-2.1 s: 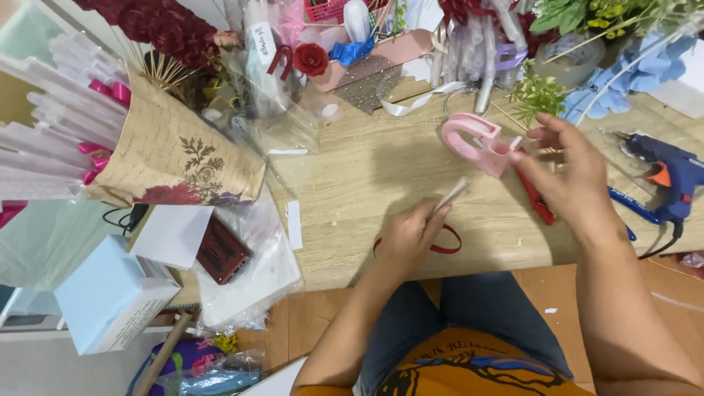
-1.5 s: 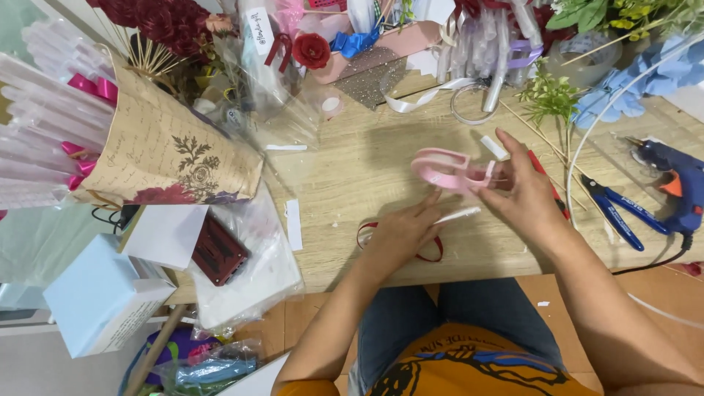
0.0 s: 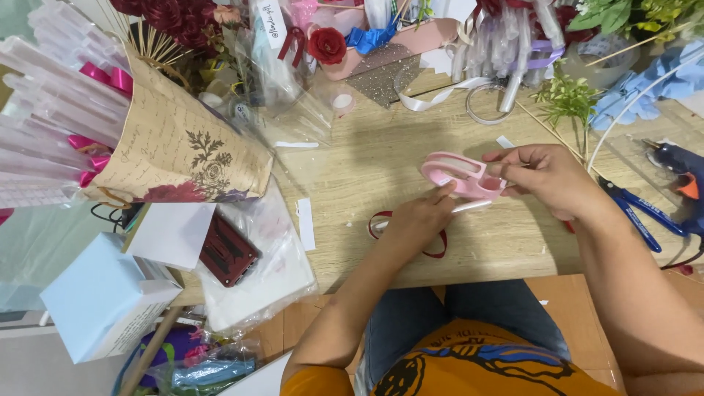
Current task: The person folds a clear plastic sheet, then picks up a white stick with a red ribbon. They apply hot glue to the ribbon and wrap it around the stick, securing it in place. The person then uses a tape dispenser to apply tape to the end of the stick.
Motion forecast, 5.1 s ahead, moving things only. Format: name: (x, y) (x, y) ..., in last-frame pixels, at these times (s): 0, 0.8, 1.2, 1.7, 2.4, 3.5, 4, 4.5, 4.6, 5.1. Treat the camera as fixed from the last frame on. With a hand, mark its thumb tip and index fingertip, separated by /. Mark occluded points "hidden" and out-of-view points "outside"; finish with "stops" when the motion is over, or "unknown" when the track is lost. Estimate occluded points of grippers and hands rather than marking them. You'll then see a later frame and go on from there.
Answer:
pink tape dispenser: (463, 177) (467, 179) (467, 180) (475, 182) (470, 200) stops
rolled clear plastic stick: (435, 216) (435, 214) (435, 213) (435, 215) (436, 227) (435, 226) (435, 235) (422, 242) (422, 243) (423, 235)
dark red ribbon: (429, 246) (429, 246) (430, 246) (431, 247) (459, 258) (472, 261) (473, 264) (464, 261) (463, 263) (459, 255)
left hand: (440, 211)/(445, 206) (442, 209)/(446, 204) (444, 210)/(444, 205) (443, 211)/(441, 212) (453, 225)/(438, 239) (447, 223)/(443, 246) (449, 225)/(446, 250) (432, 219)/(445, 236) (433, 220)/(444, 237) (431, 222)/(433, 244)
right hand: (491, 170)/(491, 175) (512, 180)/(518, 189) (511, 185)/(513, 188) (510, 187)/(515, 188) (562, 199)/(568, 196) (453, 209)/(473, 176) (450, 202)/(471, 169) (451, 222)/(446, 223) (445, 220)/(444, 221) (437, 214)/(437, 215)

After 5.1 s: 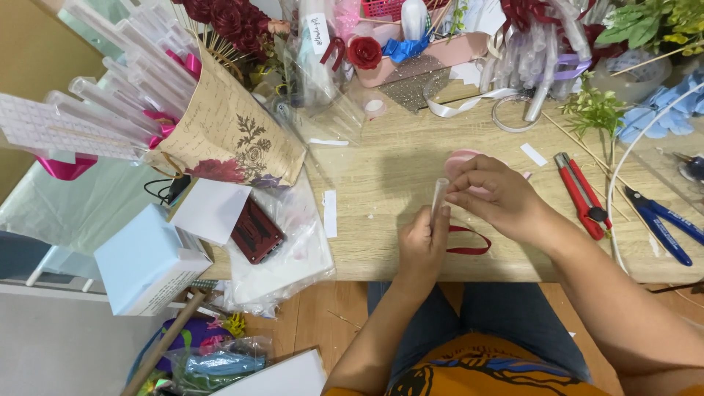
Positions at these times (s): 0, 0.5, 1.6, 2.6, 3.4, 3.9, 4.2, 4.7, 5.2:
rolled clear plastic stick: (435, 220) (443, 236) (392, 201) (447, 190) (448, 196) (438, 217) (432, 212) (430, 173) (451, 167)
dark red ribbon: (469, 241) (466, 274) (401, 205) (447, 176) (436, 184) (427, 211) (425, 212) (410, 228) (474, 207)
left hand: (443, 207)/(445, 230) (453, 218)/(464, 237) (359, 174)/(374, 183) (401, 181)/(450, 162) (379, 199)/(367, 173) (399, 194)/(389, 176) (409, 200)/(411, 184) (458, 195)/(459, 170) (488, 214)/(491, 194)
right hand: (448, 196)/(449, 199) (451, 206)/(448, 204) (461, 238)/(456, 184) (491, 214)/(492, 197) (500, 208)/(500, 192) (462, 259)/(471, 238) (478, 262)/(481, 233) (415, 248)/(420, 224) (464, 231)/(466, 231)

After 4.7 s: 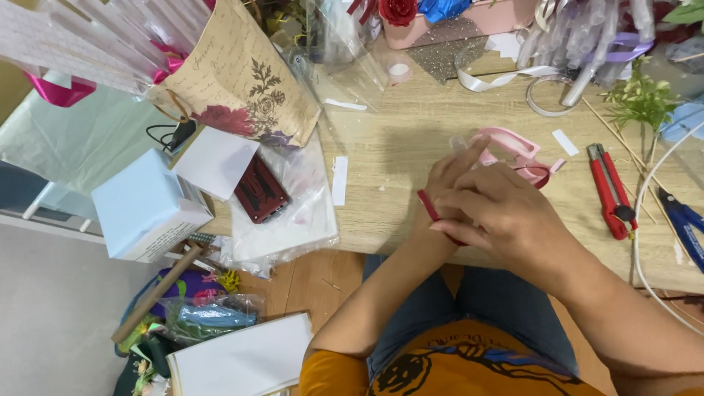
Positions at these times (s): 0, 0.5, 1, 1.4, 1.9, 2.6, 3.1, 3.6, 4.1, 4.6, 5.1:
rolled clear plastic stick: (459, 148) (485, 145) (487, 221) (483, 228) (481, 223) (479, 218) (474, 199) (474, 208) (472, 209) (473, 211) (480, 231)
dark red ribbon: (431, 206) (507, 190) (519, 227) (508, 233) (511, 228) (505, 224) (507, 192) (496, 219) (494, 215) (495, 221) (504, 242)
left hand: (487, 177)/(492, 149) (518, 201)/(525, 179) (478, 193)/(433, 137) (473, 191)/(450, 142) (473, 190)/(451, 140) (464, 184)/(443, 142) (448, 177)/(434, 151) (460, 183)/(451, 154) (465, 193)/(450, 154) (473, 200)/(461, 157) (505, 210)/(503, 195)
right hand: (436, 227)/(446, 202) (495, 215)/(497, 216) (525, 225)/(516, 222) (497, 224)/(494, 226) (506, 204)/(504, 200) (492, 211)/(490, 206) (506, 202)/(504, 201) (475, 213)/(474, 206) (486, 211)/(482, 203) (485, 212)/(484, 204) (505, 203)/(508, 203)

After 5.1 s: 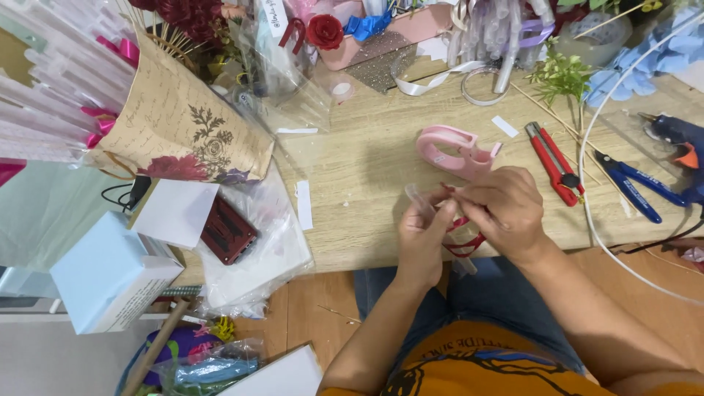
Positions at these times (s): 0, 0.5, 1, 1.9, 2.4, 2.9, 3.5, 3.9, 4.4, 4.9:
rolled clear plastic stick: (439, 227) (458, 227) (479, 224) (476, 225) (486, 217) (499, 222) (501, 221) (462, 211) (431, 210) (433, 211)
dark red ribbon: (462, 233) (482, 228) (511, 225) (518, 214) (504, 213) (530, 226) (531, 223) (496, 213) (461, 213) (462, 215)
blue hot glue gun: (682, 145) (682, 145) (682, 145) (682, 145) (682, 145) outside outside outside (545, 161) (538, 173)
left hand: (456, 202)/(452, 189) (465, 201)/(461, 190) (482, 192)/(480, 182) (504, 208)/(498, 194) (505, 186)/(504, 182) (506, 192)/(505, 194) (509, 188)/(505, 191) (472, 179)/(477, 178) (446, 177)/(443, 191) (448, 180)/(451, 166)
right hand: (454, 195)/(457, 195) (484, 203)/(481, 196) (547, 179)/(548, 169) (527, 192)/(530, 173) (519, 200)/(507, 186) outside outside (665, 159)/(657, 136) (562, 208)/(543, 190) (552, 200)/(538, 187)

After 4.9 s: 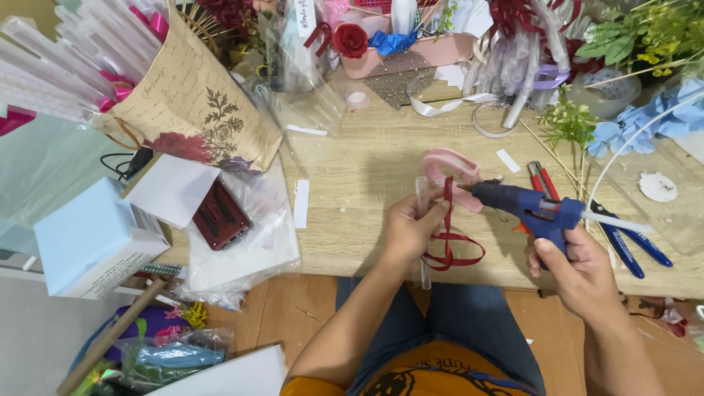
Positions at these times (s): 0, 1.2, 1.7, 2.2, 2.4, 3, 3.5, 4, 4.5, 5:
rolled clear plastic stick: (425, 232) (408, 229) (408, 229) (407, 230) (406, 230) (406, 229) (405, 229) (406, 229) (405, 229) (394, 238)
dark red ribbon: (452, 241) (409, 260) (408, 260) (408, 260) (407, 260) (407, 259) (407, 259) (406, 259) (407, 258) (411, 255)
blue hot glue gun: (532, 212) (489, 226) (479, 221) (477, 220) (478, 219) (479, 217) (476, 218) (474, 220) (469, 231) (664, 187)
left hand: (445, 204)/(450, 191) (429, 235)/(418, 222) (428, 234)/(418, 222) (425, 233)/(418, 222) (427, 233)/(419, 221) (425, 233)/(418, 222) (423, 233)/(417, 222) (424, 233)/(417, 221) (424, 233)/(417, 222) (428, 227)/(411, 218)
right hand: (541, 240)/(529, 226) (496, 243)/(498, 249) (487, 239)/(494, 240) (484, 237)/(497, 241) (485, 237)/(494, 237) (486, 236)/(508, 240) (483, 236)/(502, 241) (481, 240)/(507, 240) (475, 250)/(472, 212) (670, 206)/(651, 203)

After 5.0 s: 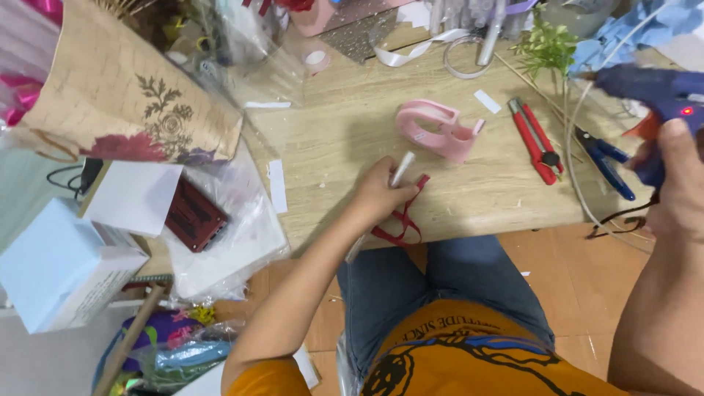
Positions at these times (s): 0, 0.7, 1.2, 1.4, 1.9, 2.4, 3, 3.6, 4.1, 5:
rolled clear plastic stick: (382, 206) (431, 204) (440, 195) (443, 193) (437, 194) (442, 195) (436, 184) (437, 185) (444, 189) (446, 191)
dark red ribbon: (403, 220) (463, 209) (470, 196) (475, 194) (456, 187) (471, 198) (474, 173) (458, 181) (463, 191) (470, 194)
blue hot glue gun: (660, 101) (664, 120) stops
left hand: (416, 188)/(396, 182) (452, 168)/(434, 175) (453, 156)/(435, 165) (458, 154)/(446, 163) (450, 152)/(433, 161) (457, 152)/(441, 164) (417, 159)/(412, 151) (416, 166)/(413, 154) (417, 167)/(413, 157) (443, 185)/(416, 155)
right hand: (666, 121)/(644, 121) (664, 132)/(665, 138) unknown

